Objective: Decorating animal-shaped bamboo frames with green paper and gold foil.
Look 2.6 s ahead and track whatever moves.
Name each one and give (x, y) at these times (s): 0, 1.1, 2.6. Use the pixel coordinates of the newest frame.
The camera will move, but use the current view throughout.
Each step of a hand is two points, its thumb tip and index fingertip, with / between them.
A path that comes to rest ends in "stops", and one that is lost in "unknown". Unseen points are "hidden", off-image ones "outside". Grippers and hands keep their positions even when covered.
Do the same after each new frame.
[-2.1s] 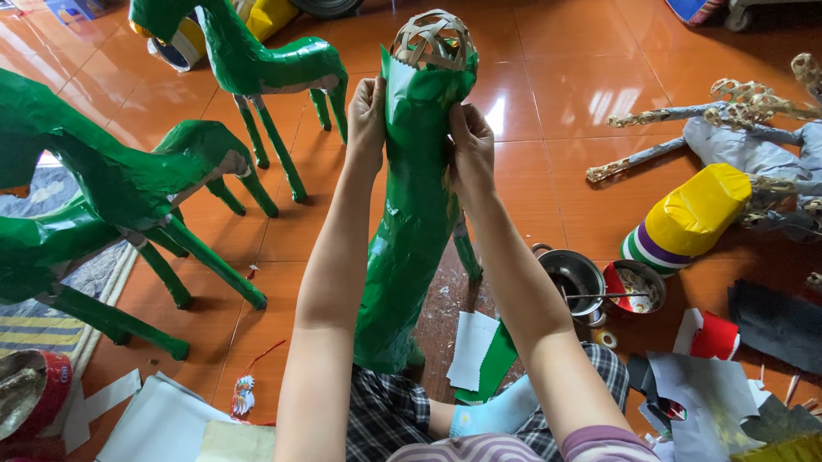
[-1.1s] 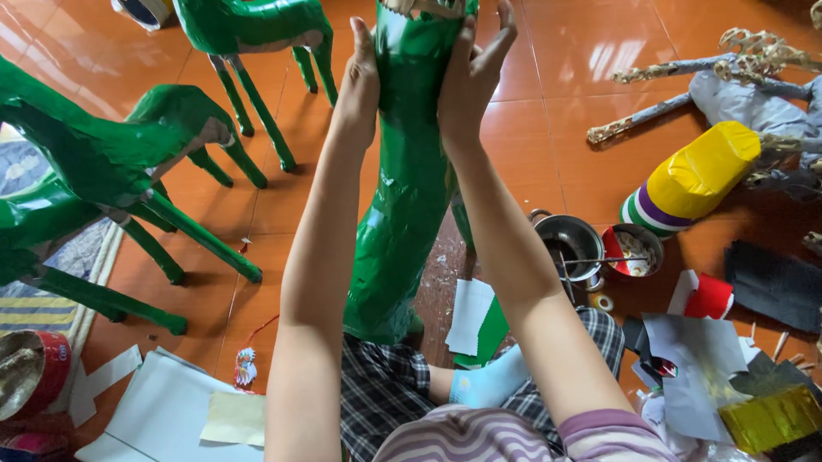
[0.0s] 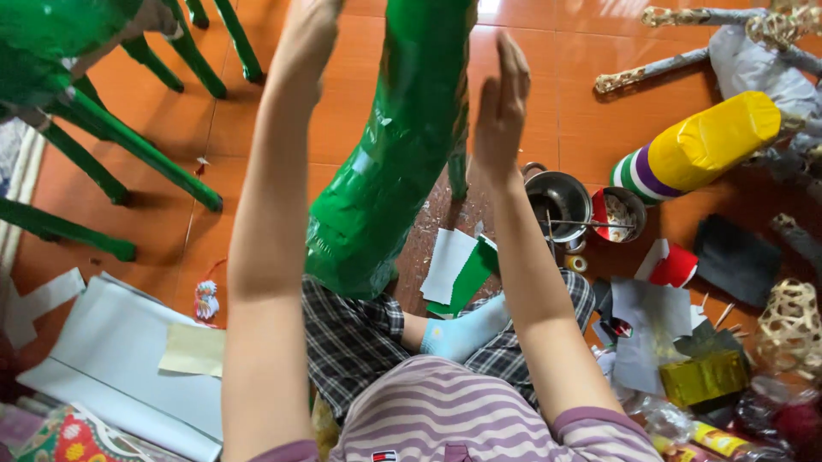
green paper-covered bamboo horse with open woven head: hidden (502, 66) (458, 115)
right hand: (489, 79)/(498, 40) (477, 181)/(470, 154) (474, 176)/(483, 174)

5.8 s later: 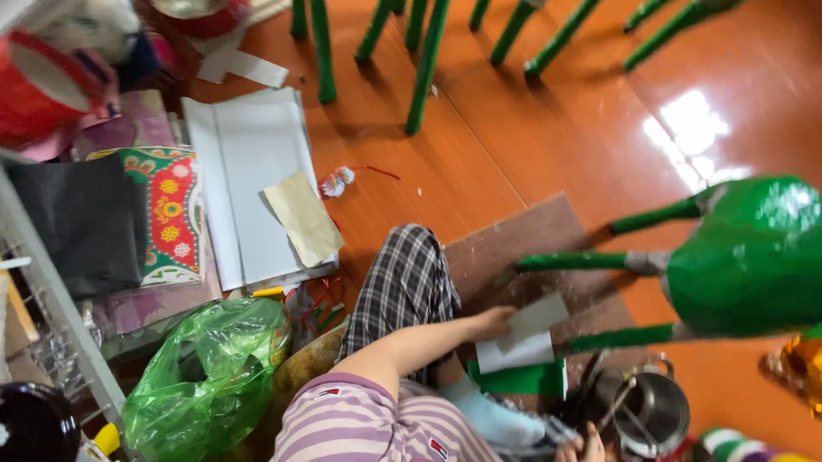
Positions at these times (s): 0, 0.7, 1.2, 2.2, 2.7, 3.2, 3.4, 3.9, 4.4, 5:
green paper strip with white back: (533, 320) (528, 318) (530, 317) (530, 321) (533, 319) (535, 319) (540, 323) (585, 343) (722, 418) outside
thin wooden glue brush: (614, 408) (536, 327) (495, 365) (532, 320) (537, 322) (528, 313) (547, 321) (657, 425) (685, 458) outside
left hand: (508, 332)/(526, 318) (503, 331)/(499, 319) (502, 326)/(489, 323) (495, 339)/(492, 318) (506, 327)/(494, 321) (504, 323)/(496, 308) (495, 324)/(505, 322) (545, 323)/(549, 317) (593, 332)/(618, 333) (795, 350)/(812, 338)
right hand: (588, 429)/(588, 421) (538, 356)/(542, 343) (504, 403)/(506, 389) (530, 356)/(534, 331) (535, 360)/(537, 337) (524, 348)/(528, 325) (538, 360)/(546, 341) (634, 418)/(653, 407) (716, 423)/(722, 418) outside

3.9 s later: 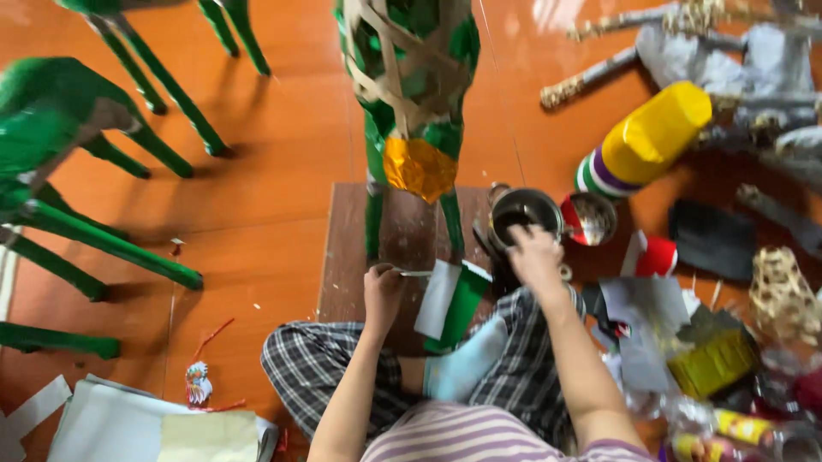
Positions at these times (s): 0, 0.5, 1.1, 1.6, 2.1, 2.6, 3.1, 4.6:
green paper strip with white back: (411, 272) (418, 257) (429, 185) outside outside outside outside hidden
left hand: (404, 279)/(400, 274) (379, 278)/(385, 262) (352, 210)/(345, 195) outside outside outside (327, 5)/(347, 3) (321, 148)/(313, 130)
right hand: (513, 251)/(510, 231) (468, 242)/(461, 239) (522, 148)/(530, 144) unknown

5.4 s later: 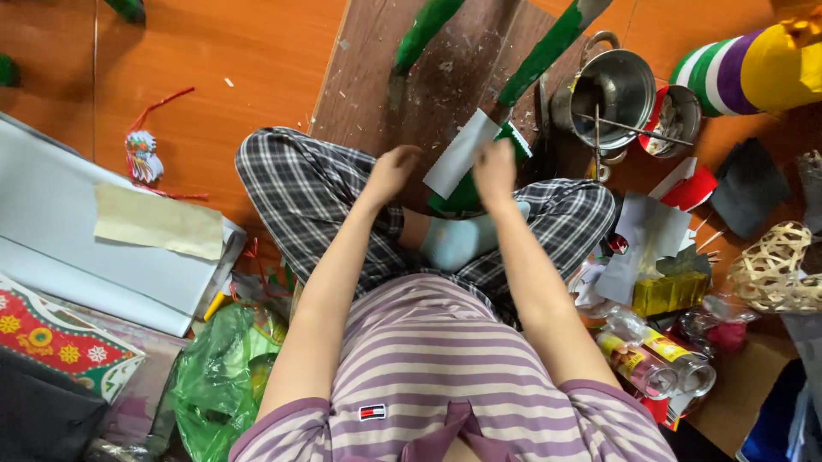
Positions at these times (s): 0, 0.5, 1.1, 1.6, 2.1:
green paper strip with white back: (465, 190) (510, 164) (475, 158) (468, 165) (479, 163)
thin wooden glue brush: (597, 139) (597, 139) (597, 139) (626, 125) (608, 126)
left hand: (417, 158)/(423, 149) (450, 186)/(457, 178) (456, 166)/(448, 170) (443, 171)/(445, 160) (441, 160)/(444, 153)
right hand: (480, 155)/(481, 150) (564, 153)/(562, 145) (437, 220)/(441, 201) (616, 153)/(629, 136) (620, 167)/(613, 161)

